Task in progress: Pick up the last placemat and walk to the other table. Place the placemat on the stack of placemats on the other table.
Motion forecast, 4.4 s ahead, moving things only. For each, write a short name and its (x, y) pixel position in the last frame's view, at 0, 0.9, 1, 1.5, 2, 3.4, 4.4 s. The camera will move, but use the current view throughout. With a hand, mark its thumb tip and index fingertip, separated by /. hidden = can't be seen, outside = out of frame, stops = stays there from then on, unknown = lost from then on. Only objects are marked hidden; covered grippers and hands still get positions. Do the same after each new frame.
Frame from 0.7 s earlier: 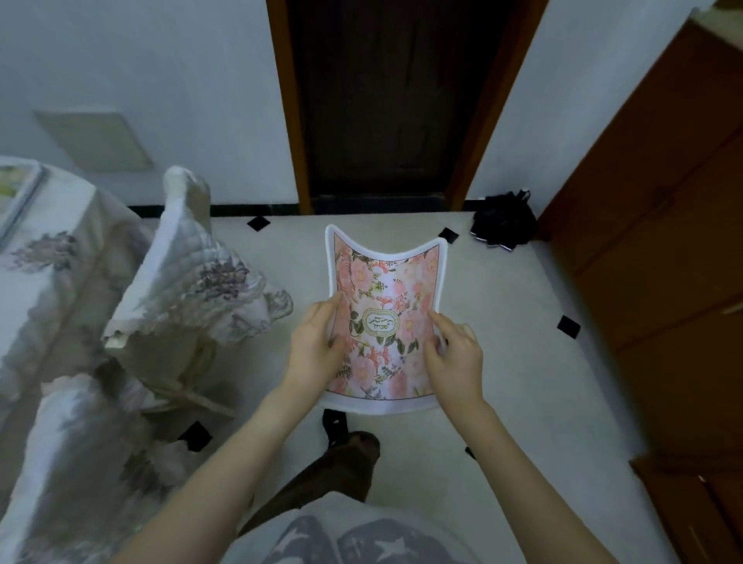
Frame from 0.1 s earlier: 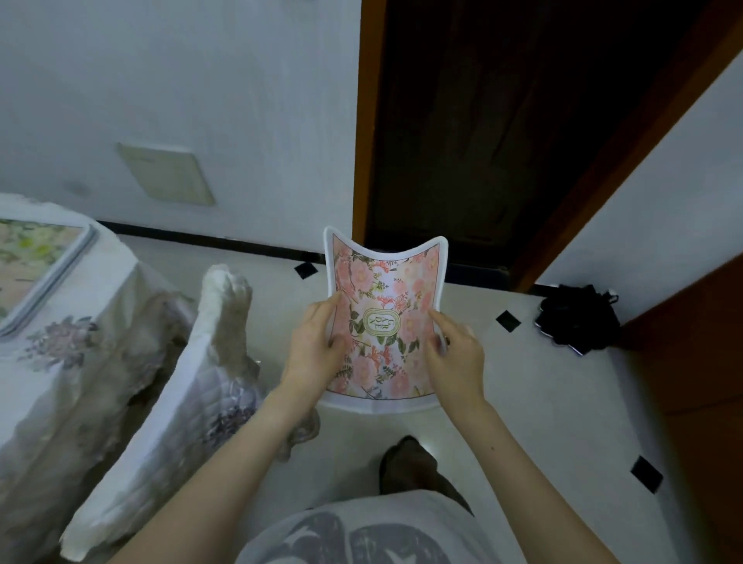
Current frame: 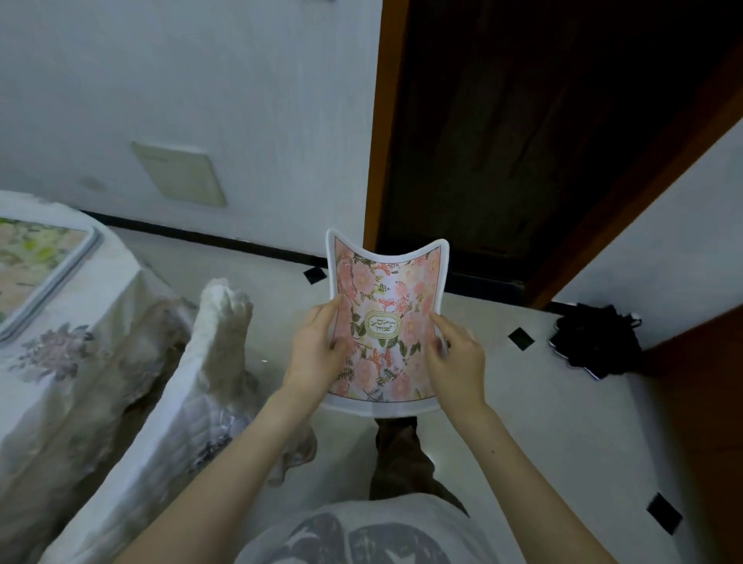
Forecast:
pink floral placemat: (384, 327) (270, 162) (241, 148) (123, 120) (21, 113) outside outside
left hand: (335, 336)/(338, 293) (244, 185)/(228, 159) (218, 172)/(199, 145) (106, 147)/(75, 124) (17, 141)/outside (25, 229)/(4, 247) (24, 243)/(13, 262)
right hand: (432, 335)/(429, 308) (301, 150)/(289, 137) (273, 136)/(260, 123) (150, 103)/(137, 92) (38, 94)/(18, 86) outside outside

